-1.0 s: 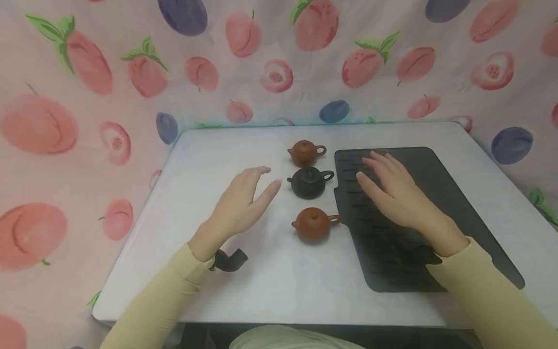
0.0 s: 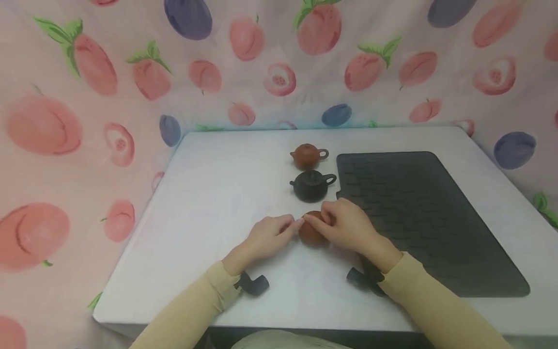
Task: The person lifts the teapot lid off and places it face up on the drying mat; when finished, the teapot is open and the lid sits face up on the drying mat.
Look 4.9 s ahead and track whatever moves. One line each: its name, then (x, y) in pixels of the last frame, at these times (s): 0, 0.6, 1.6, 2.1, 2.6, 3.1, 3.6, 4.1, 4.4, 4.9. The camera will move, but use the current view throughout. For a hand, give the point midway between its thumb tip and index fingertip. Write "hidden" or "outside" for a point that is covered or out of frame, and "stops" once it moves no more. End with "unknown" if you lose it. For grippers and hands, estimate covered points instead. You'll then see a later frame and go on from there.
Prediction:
reddish-brown clay teapot lid: (314, 217) (316, 219) (399, 196) (448, 200) (463, 207) (459, 206) (455, 203) stops
left hand: (297, 228) (297, 231) (297, 231) (296, 230) (297, 230) (296, 230) (296, 230) (296, 225) (291, 184) (286, 156)
right hand: (320, 223) (319, 224) (385, 195) (438, 202) (461, 205) (456, 201) (434, 195) (372, 176) (345, 159) (317, 150)

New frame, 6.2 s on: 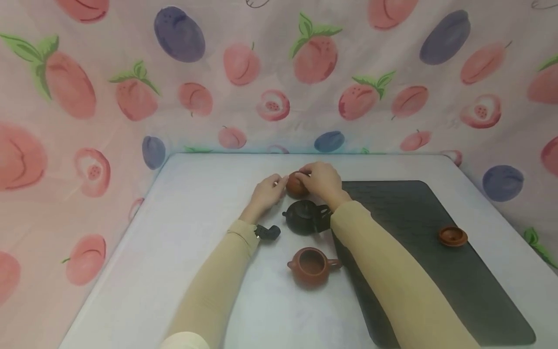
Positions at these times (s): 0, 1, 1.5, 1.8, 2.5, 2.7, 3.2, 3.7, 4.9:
orange-brown clay teapot lid: (299, 175) (311, 170) (347, 184) (370, 206) (411, 232) (416, 234) stops
left hand: (287, 183) (287, 183) (288, 183) (287, 184) (288, 183) (287, 184) (288, 184) (288, 184) (288, 217)
right hand: (299, 174) (314, 163) (349, 176) (358, 208) (407, 233) (411, 233) (411, 230) (409, 217) (311, 206)

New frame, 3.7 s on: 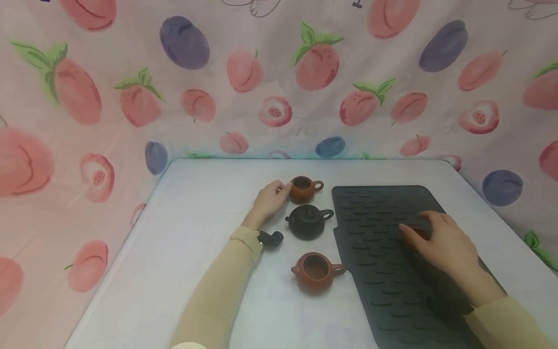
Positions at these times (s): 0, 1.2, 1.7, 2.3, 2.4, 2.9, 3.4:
black teapot lid: (307, 213) (305, 213) (306, 212) (305, 211) (306, 211) (322, 194) hidden
left hand: (290, 188) (291, 221) stops
right hand: (411, 221) (313, 210) (310, 212) (310, 211) (312, 210) (325, 194) unknown

